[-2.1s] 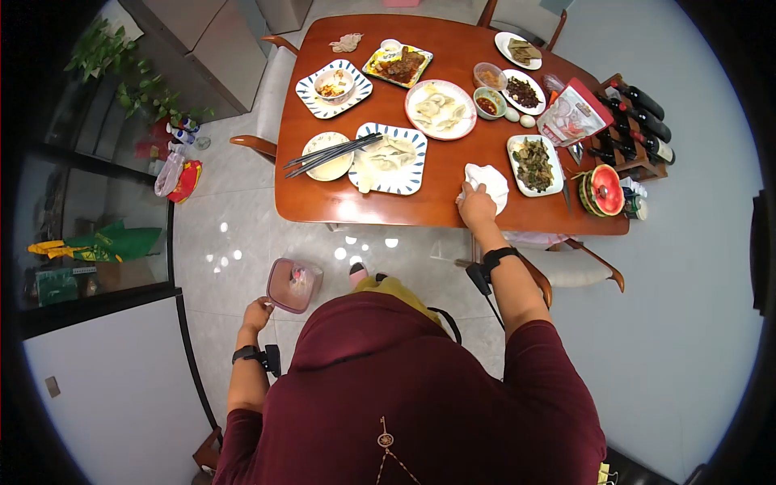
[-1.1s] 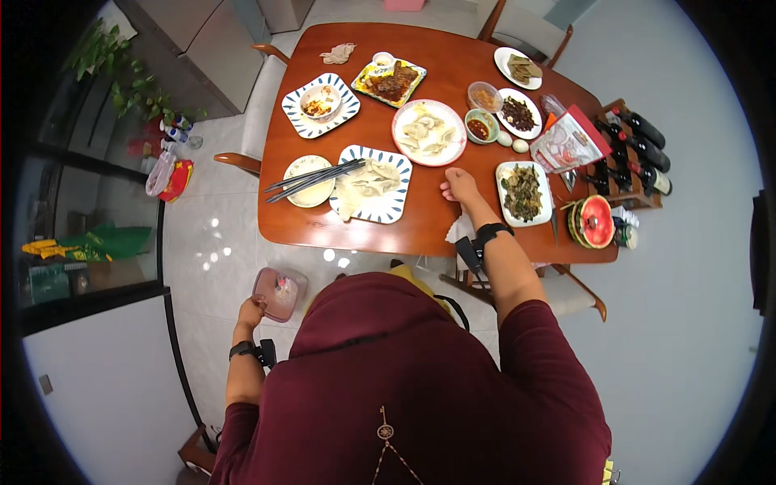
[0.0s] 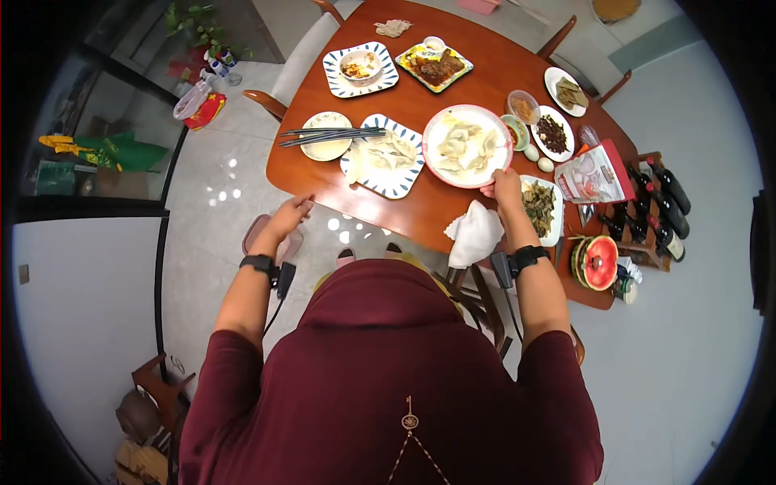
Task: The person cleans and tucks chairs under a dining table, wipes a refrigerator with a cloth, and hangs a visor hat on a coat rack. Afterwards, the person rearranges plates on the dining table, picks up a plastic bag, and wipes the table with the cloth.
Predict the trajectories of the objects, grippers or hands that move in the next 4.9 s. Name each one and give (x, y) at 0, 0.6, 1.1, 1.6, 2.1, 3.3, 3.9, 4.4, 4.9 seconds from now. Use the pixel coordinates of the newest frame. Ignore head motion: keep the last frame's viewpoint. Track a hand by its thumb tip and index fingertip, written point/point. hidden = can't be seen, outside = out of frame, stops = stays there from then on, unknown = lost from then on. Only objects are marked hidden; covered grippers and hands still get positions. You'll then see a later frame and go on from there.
round pink-rimmed plate of dumplings: (467, 145) (467, 181) (470, 179) (465, 177) (475, 187) (488, 188) (492, 185) (500, 197) (486, 201)
square blue-striped plate of dumplings: (384, 156) (409, 154) (423, 149) (425, 142) (425, 142) (425, 142) (425, 142) (434, 147) (458, 114)
left hand: (311, 206)/(312, 198) (365, 196)/(377, 181) (405, 187)/(400, 186) (442, 197)/(441, 190) (440, 183)/(436, 179) (460, 192)/(458, 189) (437, 177)/(434, 177) (412, 183)/(416, 185) (436, 156)/(435, 142)
right hand: (496, 172)/(491, 172) (502, 204)/(497, 205) (500, 204)/(495, 207) (491, 200)/(487, 207) (502, 208)/(499, 216) (509, 217)/(504, 219) (511, 219)/(506, 219) (518, 231)/(513, 229) (508, 231)/(502, 230)

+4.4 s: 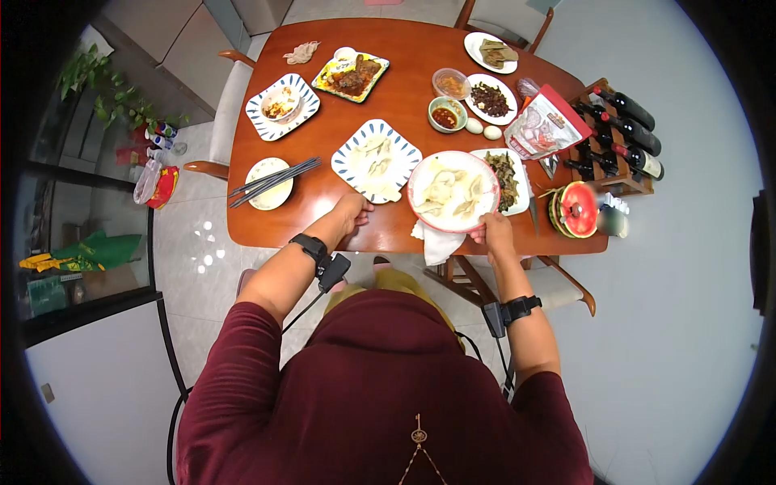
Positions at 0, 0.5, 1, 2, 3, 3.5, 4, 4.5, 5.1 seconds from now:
white wiping cloth: (438, 242) (438, 242) (438, 242) (440, 218) (381, 256) (317, 293) (261, 369) (242, 342) (195, 337)
round pink-rimmed plate of dumplings: (453, 190) (441, 199) (393, 191) (370, 192) stops
square blue-striped plate of dumplings: (376, 160) (390, 119) (403, 126) stops
left hand: (367, 203)/(371, 204) (381, 169)/(377, 154) (336, 197)/(340, 193) (350, 226)/(354, 221) (310, 290)/(310, 280) (284, 362)/(284, 355) (264, 421)/(265, 417) (256, 437)/(258, 433) (197, 428)/(200, 425)
right hand: (483, 216)/(479, 215) (473, 220)/(468, 221) (424, 207)/(417, 207) (430, 237)/(428, 205) (396, 260)/(374, 253) (329, 277)/(309, 276) (269, 341)/(252, 340) (249, 320)/(238, 315) (200, 317)/(193, 312)

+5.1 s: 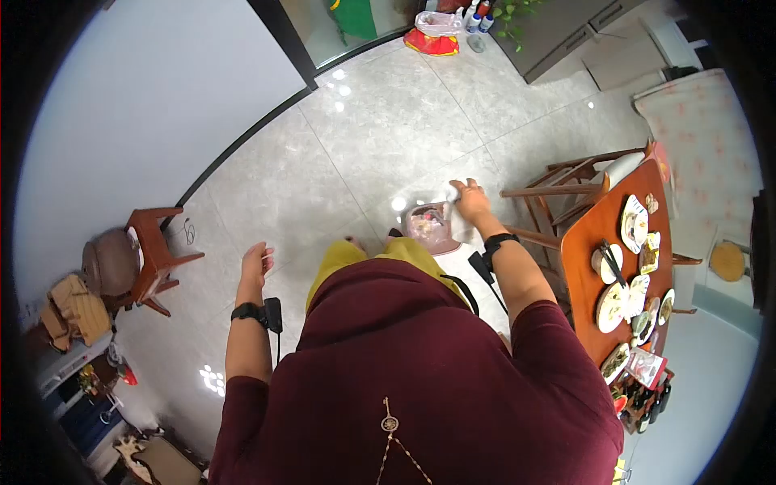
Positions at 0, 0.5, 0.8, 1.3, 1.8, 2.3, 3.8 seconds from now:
white wiping cloth: (460, 216) (463, 176) (462, 167) (500, 99) (513, 63) (484, 29) (485, 32)
white and red plastic bag with yellow contents: (434, 33) (434, 33) (434, 33) (434, 33) (434, 33) (435, 35) (445, 48)
left hand: (261, 243)/(264, 243) (274, 120)/(276, 123) (311, 68)/(312, 71) (385, 17)/(384, 22) (430, 7)/(427, 10) (434, 4)/(428, 5) outside
right hand: (461, 200)/(453, 183) (467, 176)/(472, 157) (471, 163)/(479, 145) (503, 97)/(520, 90) (518, 64)/(530, 61) (489, 31)/(497, 27) (488, 21)/(486, 31)

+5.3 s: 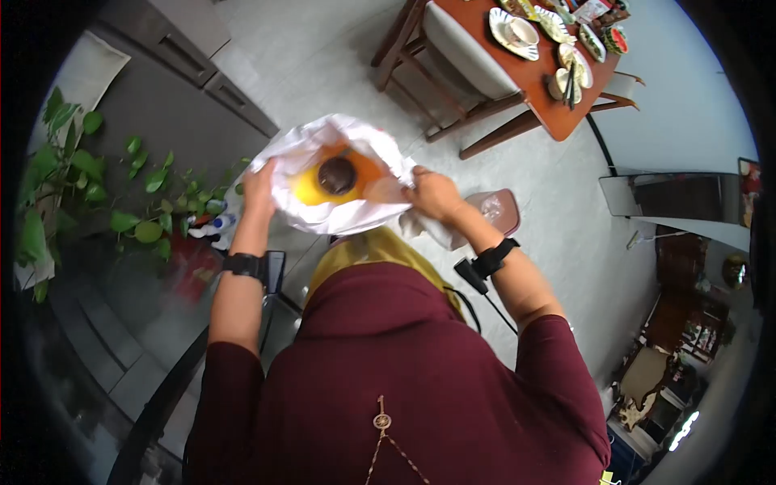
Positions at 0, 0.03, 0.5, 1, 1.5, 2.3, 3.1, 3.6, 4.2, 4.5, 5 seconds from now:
white wiping cloth: (430, 229) (428, 230) (430, 244) (467, 242) (526, 238) (465, 118) outside outside outside outside outside
white and red plastic bag with yellow contents: (336, 176) (337, 176) (355, 181) (367, 191) (367, 186) (333, 133) (307, 58) (312, 11) outside outside outside
left hand: (276, 162)/(274, 162) (281, 162)/(278, 161) (306, 162)/(300, 152) (334, 173)/(324, 162) (348, 186)/(338, 176) (294, 118)/(287, 116) (274, 25)/(270, 29) outside outside outside outside
right hand: (406, 195)/(415, 189) (407, 194)/(417, 189) (413, 203)/(429, 207) (459, 204)/(463, 214) (528, 215)/(524, 214) (466, 95)/(468, 92) outside outside outside outside outside

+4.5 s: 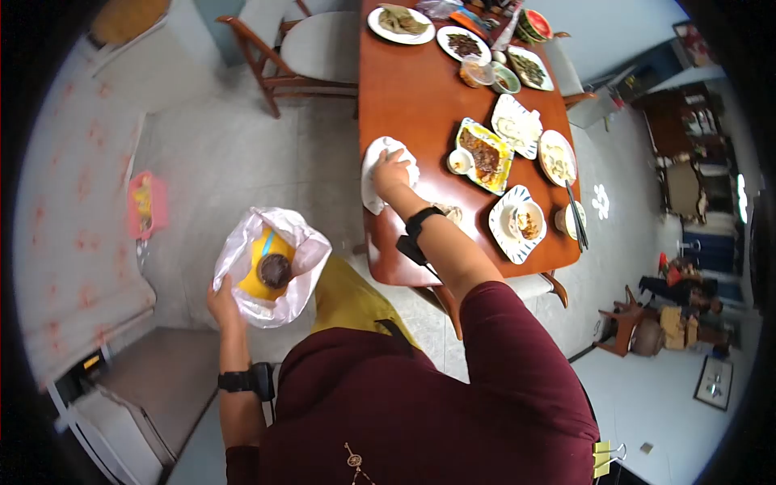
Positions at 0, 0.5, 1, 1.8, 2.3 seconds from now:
white wiping cloth: (383, 172) (383, 123) (386, 167) (407, 145) (414, 157)
white and red plastic bag with yellow contents: (272, 267) (253, 190) (267, 127) (292, 78) (314, 56)
left hand: (227, 275)/(226, 271) (210, 184)/(212, 184) (233, 106)/(236, 106) (271, 49)/(274, 50) (300, 24)/(305, 23)
right hand: (386, 177)/(387, 150) (383, 124)/(387, 108) (386, 175)/(390, 159) (415, 149)/(420, 138) (421, 158)/(431, 150)

